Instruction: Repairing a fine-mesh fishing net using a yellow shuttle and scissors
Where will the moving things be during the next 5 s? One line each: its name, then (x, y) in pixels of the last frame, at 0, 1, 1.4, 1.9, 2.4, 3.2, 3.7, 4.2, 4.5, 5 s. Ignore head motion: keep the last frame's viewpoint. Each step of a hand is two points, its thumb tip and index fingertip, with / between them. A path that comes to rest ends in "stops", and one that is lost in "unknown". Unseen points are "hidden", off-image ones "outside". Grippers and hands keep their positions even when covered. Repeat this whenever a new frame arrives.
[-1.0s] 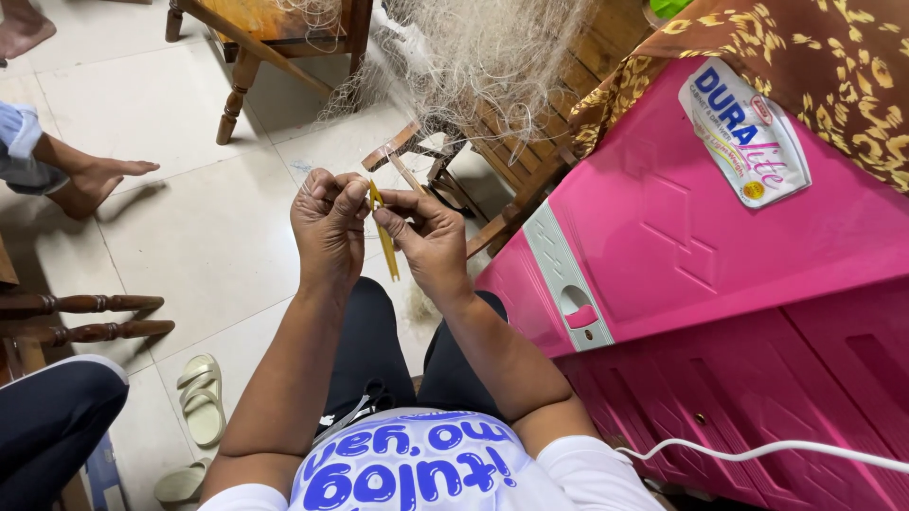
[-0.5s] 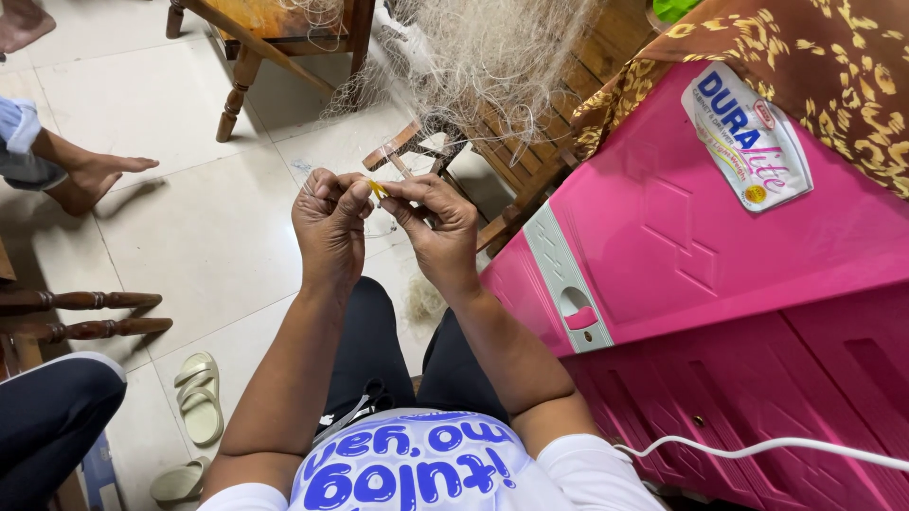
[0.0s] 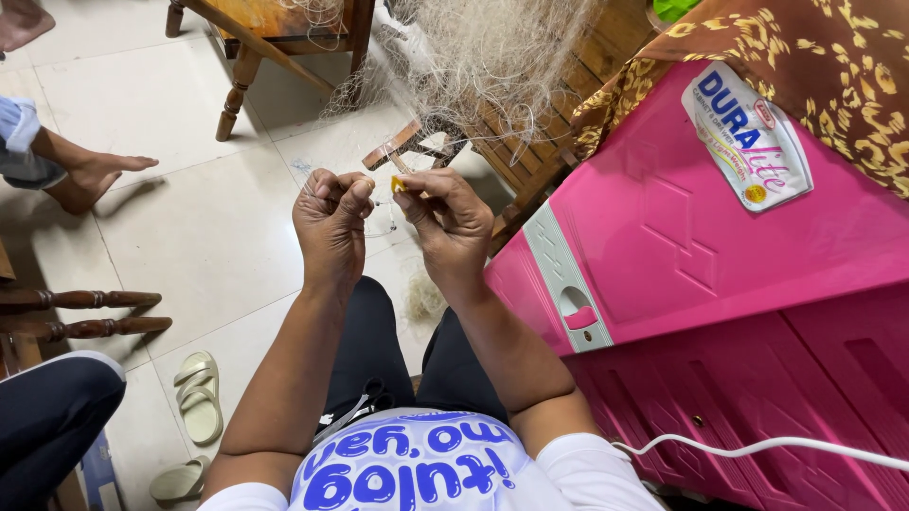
yellow netting shuttle: (398, 186) (405, 214) (384, 245) (393, 224) (442, 235) (445, 270) (402, 269) (475, 171) (467, 168) (431, 177)
left hand: (367, 181)/(328, 193) (367, 183)/(327, 194) (366, 183)/(327, 195) (366, 185)/(327, 196) (367, 185)/(324, 197) (376, 192)/(332, 202) (401, 200)/(352, 222) (385, 195)/(348, 206) (384, 194)/(347, 207) (386, 202)/(356, 204)
right hand: (396, 192)/(403, 178) (398, 200)/(411, 180) (386, 220)/(412, 210) (403, 191)/(428, 183) (444, 253)/(448, 245) (423, 266)/(410, 256) (355, 268)/(345, 251) (405, 170)/(406, 153) (394, 166)/(399, 148) (395, 171)/(403, 171)

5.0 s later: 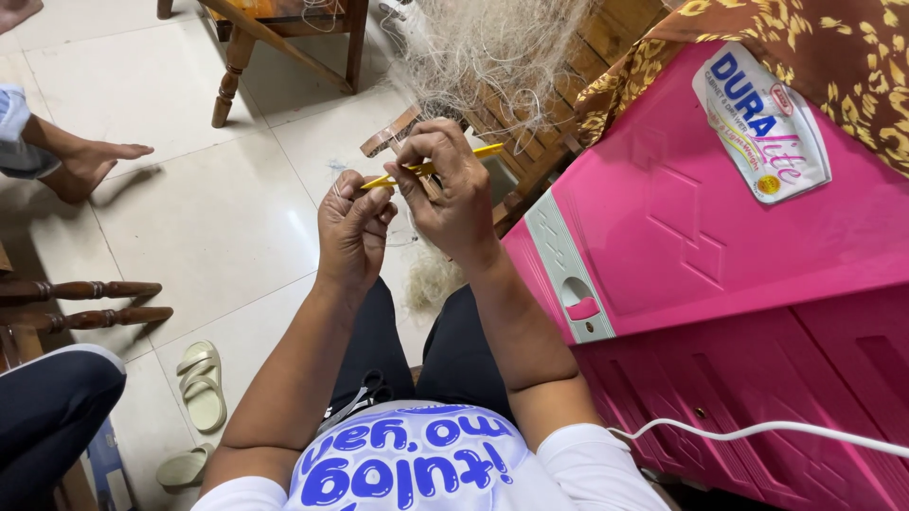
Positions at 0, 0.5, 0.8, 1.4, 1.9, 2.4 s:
yellow netting shuttle: (428, 168) (378, 195) (400, 354) (418, 273) (426, 216) (421, 208)
left hand: (382, 193)/(351, 194) (384, 196)/(349, 194) (380, 183)/(339, 191) (394, 191)/(351, 197) (392, 208)/(348, 201) (386, 202)/(359, 202)
right hand: (389, 162)/(398, 161) (353, 198)/(424, 173) (389, 347)/(396, 340) (388, 261)/(383, 257) (434, 217)/(419, 199) (412, 200)/(408, 190)

